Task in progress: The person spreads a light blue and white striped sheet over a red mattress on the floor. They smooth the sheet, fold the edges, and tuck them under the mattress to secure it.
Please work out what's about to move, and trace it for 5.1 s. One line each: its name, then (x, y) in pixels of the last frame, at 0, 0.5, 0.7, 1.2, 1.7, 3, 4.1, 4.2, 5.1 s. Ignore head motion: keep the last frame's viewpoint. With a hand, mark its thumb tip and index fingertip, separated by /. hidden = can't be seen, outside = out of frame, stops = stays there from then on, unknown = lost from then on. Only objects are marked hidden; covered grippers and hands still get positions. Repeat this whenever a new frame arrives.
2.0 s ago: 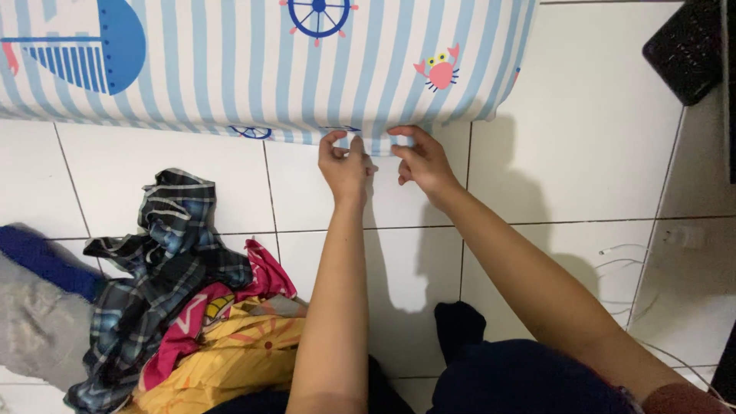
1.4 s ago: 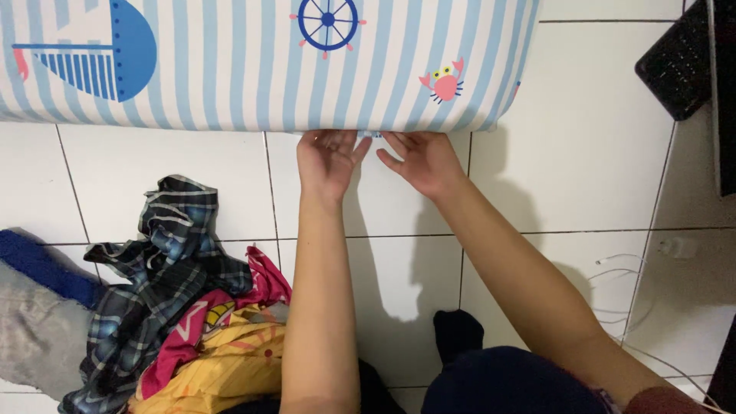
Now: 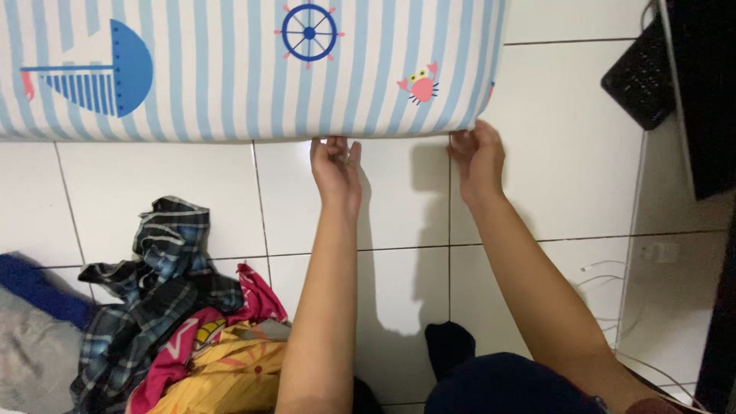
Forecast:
blue and white striped sheet covering a mattress: (251, 69) (242, 62) (238, 69) (211, 79) (191, 5) outside outside outside outside
left hand: (339, 150)/(326, 129) (345, 141)/(332, 145) (331, 144)/(306, 151) (300, 162)/(297, 157) (301, 32)/(295, 43) (371, 69)/(311, 33) (312, 85)/(275, 110) (286, 118)/(258, 136) (254, 68)/(259, 78)
right hand: (476, 128)/(472, 122) (460, 103)/(462, 92) (448, 125)/(448, 108) (405, 182)/(415, 158) (415, 21)/(417, 12) (411, 114)/(373, 49) (391, 129)/(393, 55) (366, 148)/(370, 58) (373, 84)/outside

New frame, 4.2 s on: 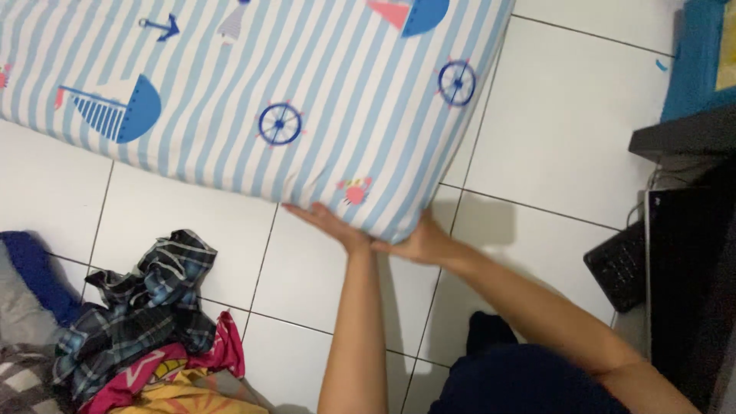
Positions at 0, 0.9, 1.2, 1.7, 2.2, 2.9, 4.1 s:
blue and white striped sheet covering a mattress: (253, 92) (265, 79) (265, 86) (279, 103) (281, 104) (304, 99) outside
left hand: (316, 201)/(288, 205) (305, 156)/(307, 158) (302, 164)/(306, 157) (274, 155)/(308, 165) (287, 147)/(319, 145) (283, 168)/(287, 170) unknown
right hand: (374, 248)/(400, 181) (397, 196)/(437, 134) (397, 202)/(441, 178) (399, 192)/(396, 184) (402, 193)/(400, 188) (352, 207)/(343, 197) unknown

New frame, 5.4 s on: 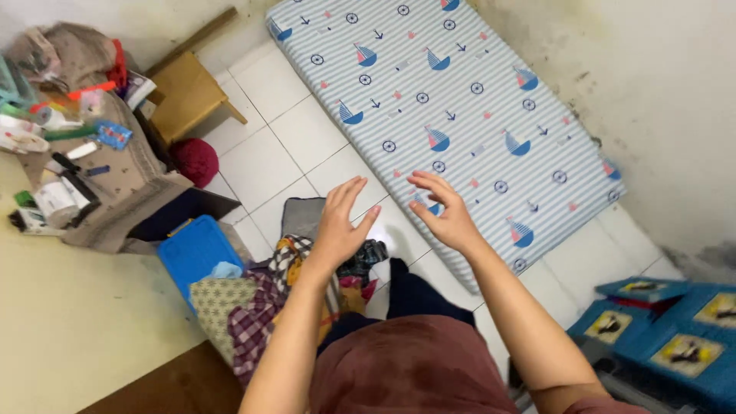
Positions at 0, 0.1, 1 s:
left hand: (379, 210)/(367, 179) (379, 192)/(366, 164) (269, 25)/(255, 11)
right hand: (409, 204)/(409, 178) (413, 184)/(410, 160) (290, 30)/(284, 8)

